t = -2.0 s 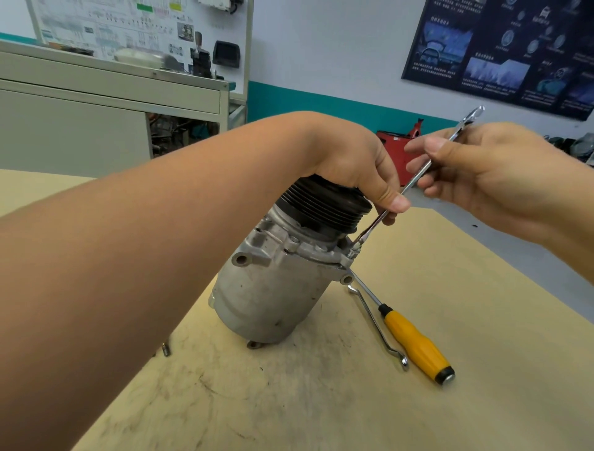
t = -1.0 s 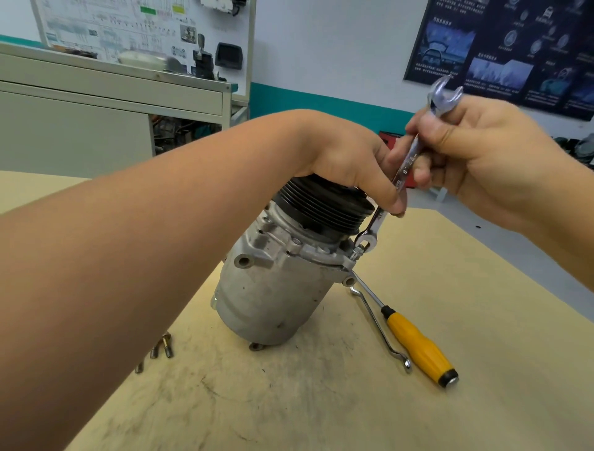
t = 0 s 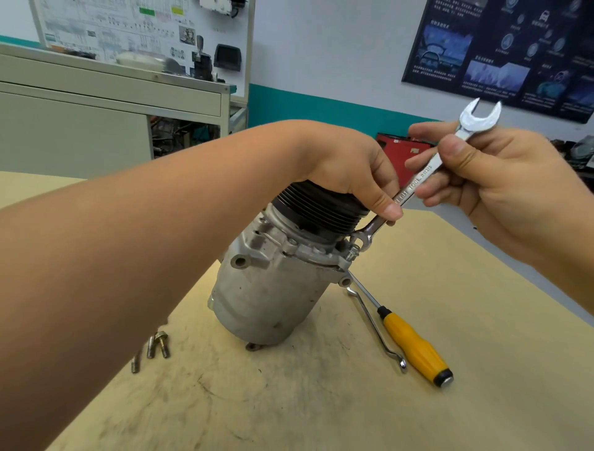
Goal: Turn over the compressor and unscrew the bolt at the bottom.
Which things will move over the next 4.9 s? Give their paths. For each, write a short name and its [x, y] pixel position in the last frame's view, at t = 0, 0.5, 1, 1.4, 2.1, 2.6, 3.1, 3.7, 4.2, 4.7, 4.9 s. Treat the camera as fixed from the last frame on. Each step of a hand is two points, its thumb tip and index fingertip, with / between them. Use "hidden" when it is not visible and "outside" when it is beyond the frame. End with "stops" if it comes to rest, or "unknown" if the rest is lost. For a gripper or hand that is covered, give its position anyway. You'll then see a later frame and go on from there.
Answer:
silver open-end wrench: [420, 179] [418, 190] [409, 182] [388, 165] [417, 179] [431, 201] [424, 195] [397, 171] [422, 180] [432, 201] [432, 192]
left hand: [404, 224]/[385, 224] [394, 216]/[398, 227] [399, 217]/[370, 215] [380, 220]/[394, 217] [405, 233]/[395, 236] [399, 234]/[395, 238] [390, 226]/[372, 223] [387, 229]/[369, 217] [394, 238]/[383, 236] [399, 246]/[382, 234] [355, 267]/[362, 238]
right hand: [442, 139]/[409, 128] [447, 146]/[428, 151] [417, 140]/[402, 150] [392, 126]/[375, 134] [448, 122]/[424, 148] [464, 155]/[437, 165] [454, 156]/[433, 166] [387, 136]/[374, 146] [423, 147]/[415, 169] [454, 174]/[418, 175] [454, 165]/[421, 167]

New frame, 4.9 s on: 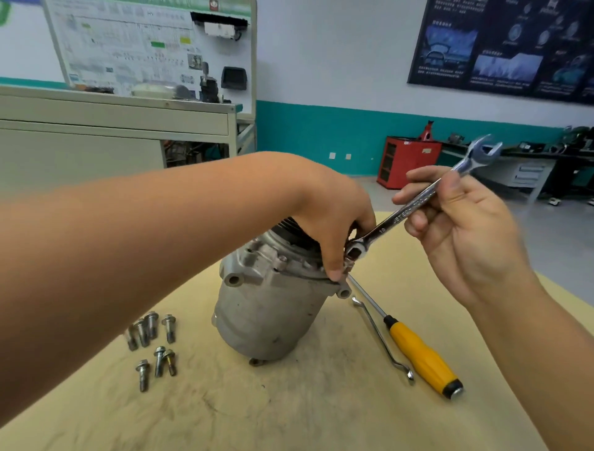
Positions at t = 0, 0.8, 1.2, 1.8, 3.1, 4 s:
silver open-end wrench: [420, 200] [415, 275] [420, 276] [414, 279] [398, 282] [364, 227]
metal compressor with black pulley: [282, 281] [282, 281] [282, 281] [282, 281] [294, 268] [292, 252]
silver hex bolt: [348, 264] [389, 240] [135, 331] [126, 375] [141, 381] hidden
silver hex bolt: hidden hidden hidden hidden [351, 263] [302, 280]
left hand: [350, 279]/[357, 248] [384, 251]/[386, 242] [163, 335]/[166, 323] [130, 361]/[130, 361] [275, 243]/[273, 218] [242, 213]/[258, 220]
right hand: [439, 171]/[406, 176] [428, 256]/[418, 252] [432, 261]/[421, 255] [426, 259]/[415, 257] [414, 259]/[393, 257] [365, 161]/[357, 173]

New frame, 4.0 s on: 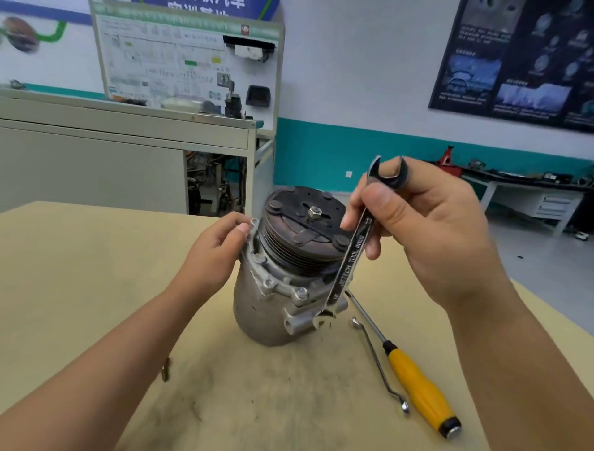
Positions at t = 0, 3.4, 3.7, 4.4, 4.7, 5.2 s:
silver open-end wrench: [355, 246] hidden [338, 242] [336, 237] [337, 231] [343, 230]
metal compressor with black pulley: [292, 267] [281, 271] stops
silver hex bolt: [300, 296] hidden [272, 294] [277, 294] stops
left hand: [246, 224]/[261, 232] [306, 236]/[324, 237] [295, 237]/[323, 227] [344, 247]/[347, 247] [338, 247]/[339, 241] [343, 251]/[349, 250]

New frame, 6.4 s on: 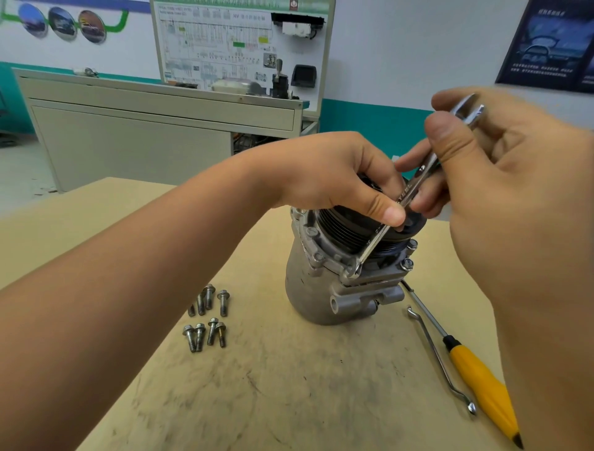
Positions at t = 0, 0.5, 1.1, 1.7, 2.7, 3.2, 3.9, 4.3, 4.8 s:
silver open-end wrench: [411, 191] [402, 191] [441, 233] [440, 212] [421, 198] [404, 202] [463, 234] [438, 205] [407, 199]
silver hex bolt: [352, 274] [354, 271] [363, 278] stops
left hand: [417, 228]/[411, 226] [411, 226]/[400, 224] [416, 257]/[434, 256] [410, 241]/[427, 249] [407, 221]/[404, 228] [406, 236]/[390, 234] [424, 238]/[441, 242] [411, 224]/[425, 226] [404, 226]/[413, 231]
right hand: [440, 102]/[432, 89] [423, 98]/[401, 108] [515, 167]/[453, 196] [441, 147]/[426, 183] [416, 139]/[415, 154] [393, 142]/[384, 158] [535, 189]/[460, 222] [478, 139]/[449, 154] [416, 114]/[401, 164]

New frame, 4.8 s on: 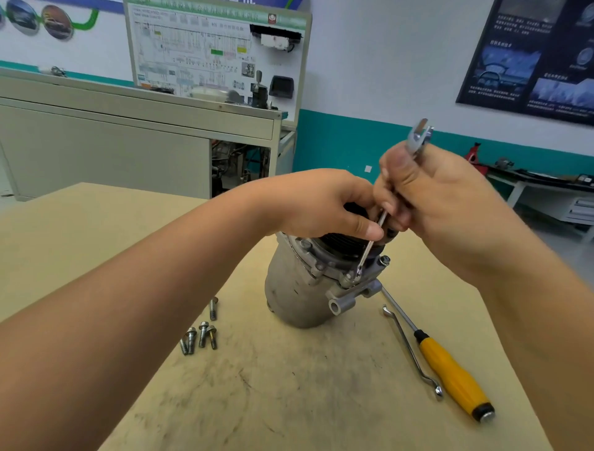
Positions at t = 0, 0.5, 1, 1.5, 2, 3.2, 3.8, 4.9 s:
silver open-end wrench: [386, 210] [395, 240] [426, 234] [389, 205] [400, 225] [424, 230] [428, 237] [418, 230]
left hand: [383, 233]/[390, 237] [385, 266]/[394, 255] [390, 248]/[413, 240] [383, 236]/[391, 237] [385, 256]/[384, 242] [386, 236]/[400, 240] [388, 237]/[404, 241] [348, 263]/[334, 257]
right hand: [394, 144]/[382, 182] [402, 201]/[371, 243] [456, 186]/[431, 198] [393, 158]/[385, 175] [406, 203]/[372, 221] [461, 190]/[445, 203] [454, 196]/[441, 214] [448, 172]/[421, 198]

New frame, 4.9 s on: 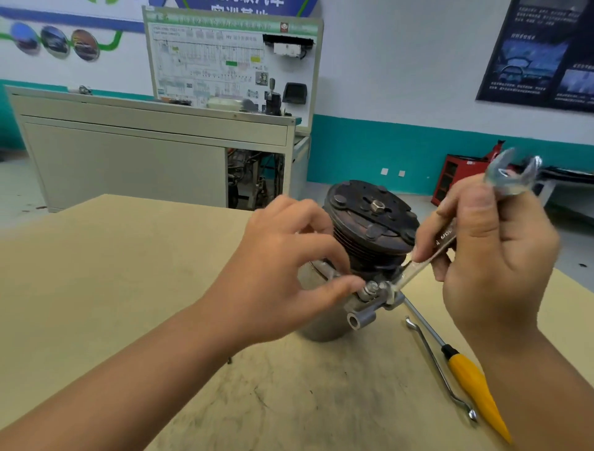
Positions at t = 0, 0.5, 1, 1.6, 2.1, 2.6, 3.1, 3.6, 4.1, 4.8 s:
silver open-end wrench: [445, 240] [480, 227] [453, 233] [450, 252] [449, 231] [431, 218] [430, 223] [415, 222] [448, 232] [402, 253]
silver hex bolt: [370, 289] [372, 287] [382, 284] [376, 285] [375, 284] [377, 288] [377, 289] [379, 287] [381, 287] [370, 287]
left hand: [366, 276]/[351, 268] [380, 293]/[375, 282] [376, 293]/[372, 282] [377, 294]/[369, 281] [375, 293]/[368, 277] [371, 278]/[379, 269] [361, 307]/[322, 212] [361, 308]/[317, 217] stops
right hand: [478, 175]/[447, 204] [533, 153]/[492, 185] [486, 176]/[462, 208] [504, 200]/[450, 231] [473, 170]/[435, 224] [424, 180]/[427, 191] [435, 195]/[427, 142] [414, 192]/[407, 194] [439, 209]/[417, 238] [401, 231]/[390, 228]

